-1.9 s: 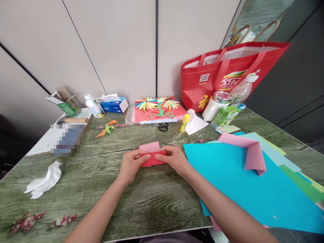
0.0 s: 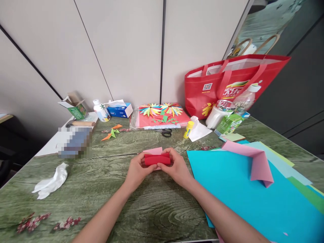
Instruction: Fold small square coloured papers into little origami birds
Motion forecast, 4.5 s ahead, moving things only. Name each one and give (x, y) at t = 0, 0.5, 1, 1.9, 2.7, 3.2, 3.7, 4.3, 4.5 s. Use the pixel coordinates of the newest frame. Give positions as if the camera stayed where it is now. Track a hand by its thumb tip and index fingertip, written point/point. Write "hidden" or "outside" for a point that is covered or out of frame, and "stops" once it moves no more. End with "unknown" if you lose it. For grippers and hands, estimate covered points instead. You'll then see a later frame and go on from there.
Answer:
small red square paper: (157, 160) (157, 159) (161, 154) (155, 155) (154, 156) (153, 155) (152, 158) (154, 162) (155, 163)
left hand: (158, 166)/(155, 157) (154, 164)/(150, 158) (148, 157)/(143, 153) (156, 161)/(153, 157) (155, 160)/(153, 155) (152, 156)/(147, 148) (151, 155)/(149, 144) (150, 154)/(150, 146) (151, 156)/(152, 147)
right hand: (160, 164)/(162, 156) (160, 164)/(163, 156) (163, 159)/(168, 152) (162, 160)/(164, 152) (167, 150)/(163, 151) (161, 158)/(164, 154) (160, 160)/(160, 157) (160, 160)/(160, 158) (159, 164)/(156, 162)

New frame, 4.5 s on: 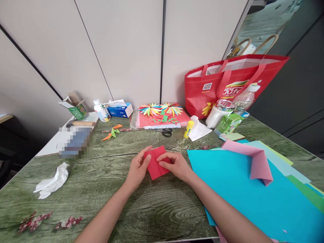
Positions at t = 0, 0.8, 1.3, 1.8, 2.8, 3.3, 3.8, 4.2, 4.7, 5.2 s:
small red square paper: (156, 163) (158, 156) (159, 153) (157, 150) (157, 152) stops
left hand: (151, 156)/(152, 147) (160, 169)/(162, 162) (158, 166)/(157, 158) (156, 159)/(154, 160) (156, 160)/(154, 155) (156, 160)/(154, 155) (156, 160)/(155, 158) (157, 162)/(156, 156) (158, 163)/(156, 160) (158, 162)/(157, 161)
right hand: (160, 163)/(157, 161) (163, 157)/(160, 153) (164, 155)/(161, 150) (159, 163)/(159, 151) (159, 162)/(161, 152) (159, 161)/(158, 158) (159, 161)/(158, 158) (160, 163)/(158, 157) (160, 163)/(165, 146) (159, 164)/(167, 143)

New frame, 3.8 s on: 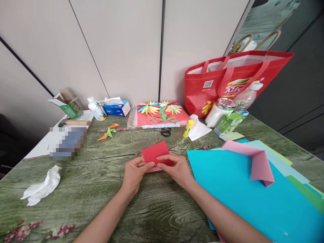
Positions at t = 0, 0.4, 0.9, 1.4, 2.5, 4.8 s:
small red square paper: (156, 153) (156, 155) (156, 157) (156, 155) (155, 155) (163, 148)
left hand: (155, 163)/(153, 160) (156, 165)/(154, 158) (157, 165)/(155, 162) (157, 165)/(155, 163) (156, 164)/(155, 162) outside
right hand: (158, 164)/(157, 160) (158, 166)/(157, 159) (159, 165)/(164, 147) (158, 166)/(166, 144) (159, 162)/(164, 146) (165, 155)/(167, 147)

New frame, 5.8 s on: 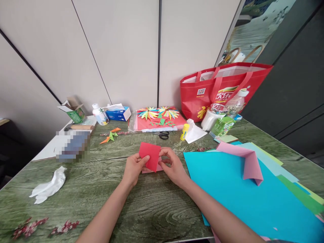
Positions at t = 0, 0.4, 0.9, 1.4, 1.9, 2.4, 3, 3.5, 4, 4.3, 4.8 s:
small red square paper: (150, 155) (153, 152) (156, 152) (158, 151) stops
left hand: (151, 156)/(151, 156) (152, 157)/(153, 153) (156, 160)/(158, 155) (156, 160)/(152, 159) (157, 162)/(156, 154) (157, 162)/(154, 158) (154, 157)/(152, 160) (152, 156)/(152, 158) (156, 161)/(155, 154) (159, 163)/(157, 156) (160, 163)/(158, 156)
right hand: (163, 163)/(158, 157) (155, 165)/(153, 164) (157, 162)/(161, 156) (157, 161)/(160, 159) (158, 159)/(160, 158) (159, 159)/(160, 157) (158, 160)/(160, 157) (159, 160)/(161, 156) stops

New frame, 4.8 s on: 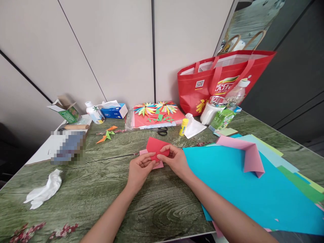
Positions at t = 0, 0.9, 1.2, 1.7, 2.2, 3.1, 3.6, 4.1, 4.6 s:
small red square paper: (157, 147) (158, 147) (157, 148) (156, 148) (156, 149) (155, 149) (160, 158) (155, 152) (153, 153)
left hand: (158, 162)/(156, 154) (160, 163)/(158, 157) (159, 162)/(158, 159) (158, 162)/(156, 157) (158, 162)/(155, 157) (154, 163)/(153, 156) (157, 167)/(154, 161) (151, 155)/(150, 145) (150, 156)/(148, 149)
right hand: (158, 156)/(161, 153) (159, 156)/(163, 152) (158, 157)/(161, 156) (158, 161)/(160, 148) (157, 161)/(160, 145) (163, 156)/(163, 142) (163, 154)/(167, 152) (163, 153)/(159, 146) (158, 164)/(154, 158)

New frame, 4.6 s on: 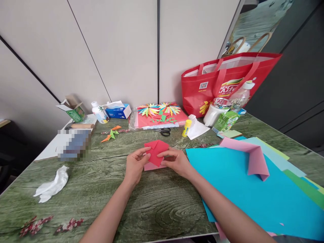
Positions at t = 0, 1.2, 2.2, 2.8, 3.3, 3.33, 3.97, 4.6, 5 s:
left hand: (153, 154)/(151, 148) (159, 159)/(156, 151) (160, 161)/(158, 153) (161, 162)/(159, 156) (162, 162)/(160, 157) (161, 162)/(160, 157) (161, 161)/(159, 157) (157, 162)/(157, 158) (153, 159)/(156, 156)
right hand: (161, 163)/(157, 157) (161, 155)/(163, 154) (161, 156)/(161, 153) (161, 156)/(162, 154) (161, 156)/(161, 155) (161, 156)/(161, 155) (164, 157)/(164, 144) (170, 147)/(168, 144) (162, 156)/(160, 155)

